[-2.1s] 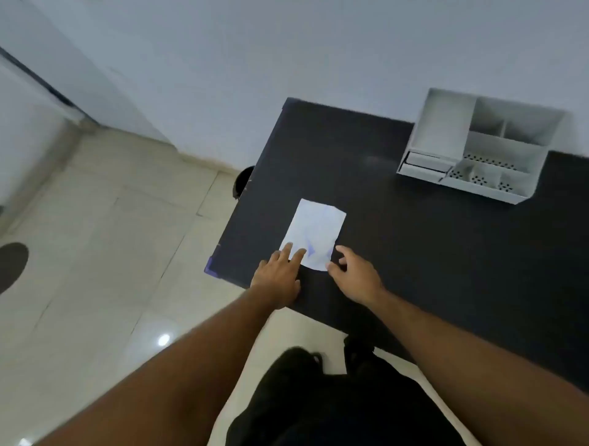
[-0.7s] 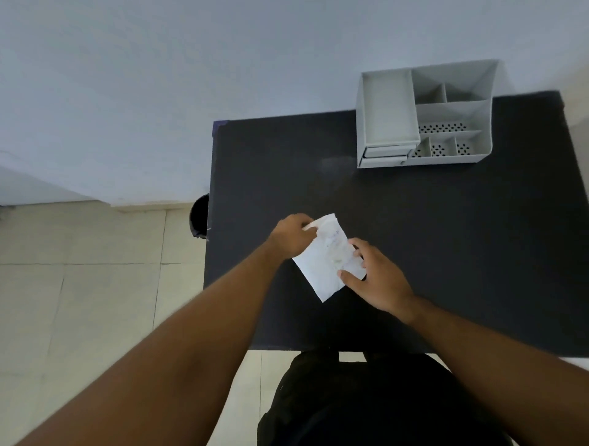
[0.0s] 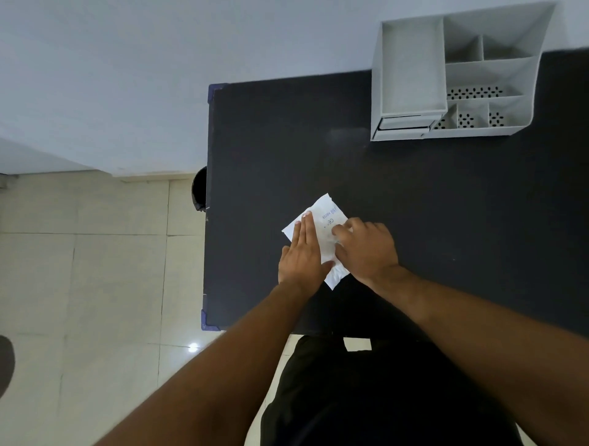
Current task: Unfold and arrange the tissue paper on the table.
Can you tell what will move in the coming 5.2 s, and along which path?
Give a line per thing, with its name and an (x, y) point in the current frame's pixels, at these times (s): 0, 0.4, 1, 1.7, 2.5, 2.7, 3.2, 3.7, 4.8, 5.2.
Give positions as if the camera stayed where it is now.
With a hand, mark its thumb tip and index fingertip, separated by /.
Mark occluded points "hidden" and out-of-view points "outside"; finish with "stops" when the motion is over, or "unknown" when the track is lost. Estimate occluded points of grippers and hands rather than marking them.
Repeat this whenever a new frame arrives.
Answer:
white tissue paper with blue marks: (325, 235) (322, 236) (319, 236) (325, 242) (339, 242) (349, 246) (347, 247) (315, 217) (335, 227) (338, 225)
left hand: (335, 259)/(305, 214) (333, 259)/(302, 210) (330, 259)/(305, 220) (322, 266)/(300, 216) (334, 230)/(331, 232) (347, 229)/(341, 229) (304, 225)/(302, 222) (270, 239)/(272, 230) (298, 216)/(298, 220) (318, 215)/(316, 224)
right hand: (344, 248)/(343, 240) (343, 242)/(345, 243) (342, 251)/(340, 246) (352, 215)/(351, 214) (379, 231)/(373, 232) (383, 234)/(382, 231) (367, 201)/(367, 201) (357, 241)/(351, 231) (371, 231)/(373, 237) (361, 230)/(362, 237)

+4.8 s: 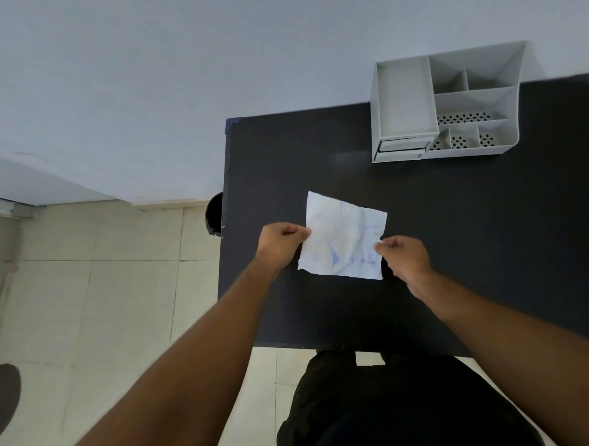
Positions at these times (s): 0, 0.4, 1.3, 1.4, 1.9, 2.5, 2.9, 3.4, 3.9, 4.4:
white tissue paper with blue marks: (342, 238) (344, 232) (340, 246) (328, 247) (321, 252) (338, 242) (323, 254) (327, 242) (331, 251) (322, 246)
left hand: (307, 230)/(307, 233) (326, 225)/(324, 233) (320, 243)/(314, 252) (305, 240)/(295, 250) (299, 246)/(288, 252) (309, 246)/(305, 251) (287, 249)/(279, 255) (297, 246)/(290, 238) (303, 251)/(307, 252) (287, 249)/(289, 250)
right hand: (376, 244)/(379, 249) (367, 241)/(368, 249) (362, 258)/(364, 265) (364, 256)/(366, 266) (367, 259)/(369, 265) (371, 257)/(375, 264) (368, 256)/(371, 263) stops

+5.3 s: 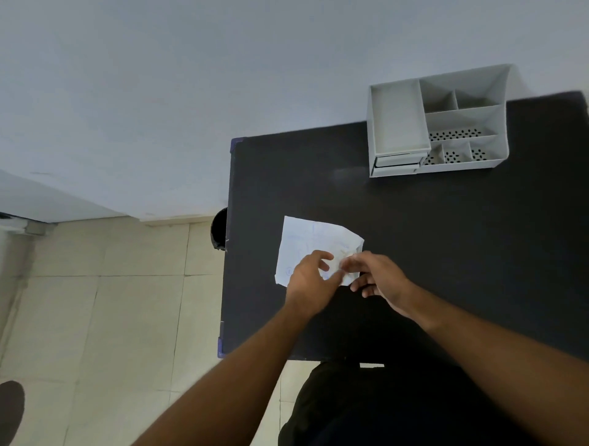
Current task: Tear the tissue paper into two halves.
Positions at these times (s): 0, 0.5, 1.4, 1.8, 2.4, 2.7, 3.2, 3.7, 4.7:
white tissue paper with blue marks: (315, 248) (320, 249) (326, 239) (339, 231) (346, 228) (342, 242) (349, 241) (340, 249) (334, 255)
left hand: (343, 270)/(331, 257) (324, 264)/(325, 267) (332, 254)/(327, 245) (334, 202)/(335, 187) (325, 197)/(331, 210) (324, 205)/(329, 217) (333, 230)/(331, 229) (322, 231)/(321, 235) (313, 238)/(306, 241)
right hand: (354, 257)/(340, 268) (364, 266)/(358, 269) (348, 253)/(351, 253) (346, 232)/(349, 221) (365, 209)/(368, 200) (346, 225)/(347, 214) (366, 208)/(362, 211) (354, 215)/(352, 211) (365, 223)/(363, 220)

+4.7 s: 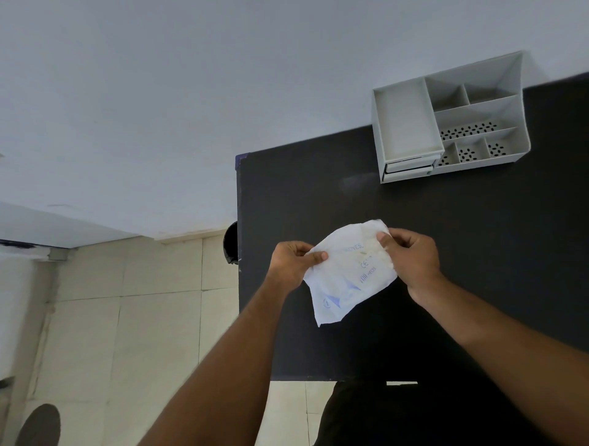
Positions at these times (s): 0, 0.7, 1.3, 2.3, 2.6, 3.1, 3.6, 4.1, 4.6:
white tissue paper with blue marks: (350, 270) (343, 244) (339, 241) (333, 247) (339, 257) (347, 269) (354, 260) (346, 255) (347, 251)
left hand: (327, 254)/(319, 257) (330, 273)/(333, 288) (327, 263)/(323, 272) (311, 265)/(309, 271) (338, 283)/(320, 292) (334, 236)/(335, 241) (342, 229)/(343, 234) (332, 224)/(334, 229) (328, 223)/(325, 220)
right hand: (380, 234)/(377, 232) (375, 252)/(378, 242) (359, 266)/(362, 255) (360, 270)/(362, 259) (369, 252)/(368, 258) (368, 247)/(365, 253) (378, 232)/(373, 234) (373, 253)/(374, 239) (369, 246)/(367, 243)

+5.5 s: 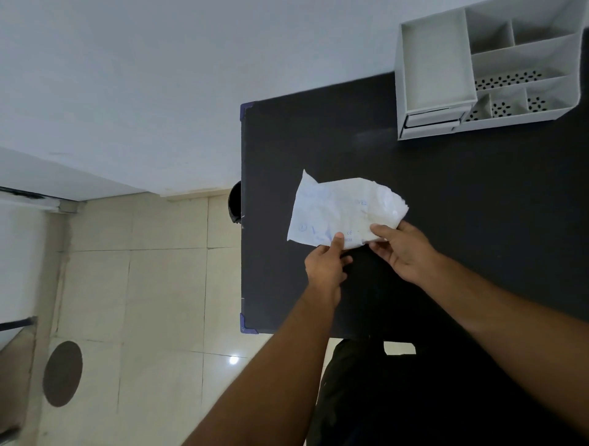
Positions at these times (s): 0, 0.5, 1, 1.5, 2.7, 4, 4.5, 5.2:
left hand: (340, 236)/(343, 245) (323, 238)/(326, 248) (315, 229)/(321, 237) (308, 225)/(312, 235) (358, 225)/(348, 225) (358, 223)/(351, 224) (367, 230)/(366, 222) (366, 225)/(366, 225)
right hand: (369, 227)/(372, 217) (367, 241)/(370, 226) (364, 240)/(364, 223) (363, 236)/(361, 223) (375, 211)/(370, 210) (375, 220)/(368, 212) (374, 235)/(369, 216) (373, 230)/(366, 209)

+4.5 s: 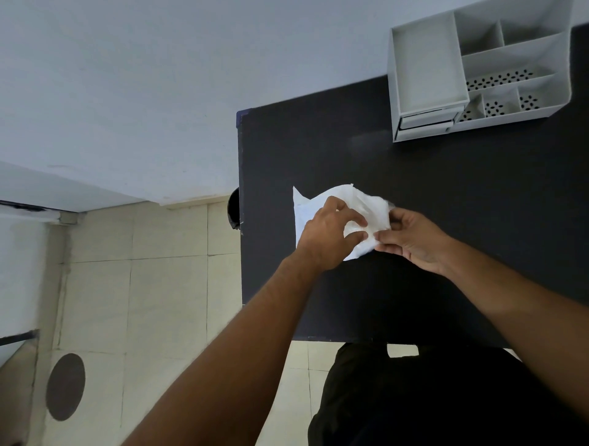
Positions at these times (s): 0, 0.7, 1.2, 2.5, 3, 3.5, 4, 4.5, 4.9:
white tissue paper with blue marks: (340, 217) (339, 216) (350, 221) (352, 231) (339, 238) (335, 222) (315, 215) (315, 217) (304, 212)
plain white tissue half: hidden hidden hidden hidden (376, 201) (378, 203) (390, 198) (417, 187) (397, 192)
left hand: (365, 232)/(364, 225) (364, 227)/(364, 227) (355, 220)/(356, 216) (347, 199)/(346, 194) (321, 205)/(319, 211) (337, 216)/(322, 205) (301, 240)/(307, 232) (349, 236)/(349, 236) (357, 173)/(379, 188)
right hand: (373, 237)/(367, 218) (372, 233)/(363, 211) (382, 237)/(377, 215) (374, 216)/(373, 214) (391, 204)/(387, 203) (373, 232)/(378, 214) (392, 220)/(398, 202) (431, 204)/(430, 186) (422, 192)/(406, 180)

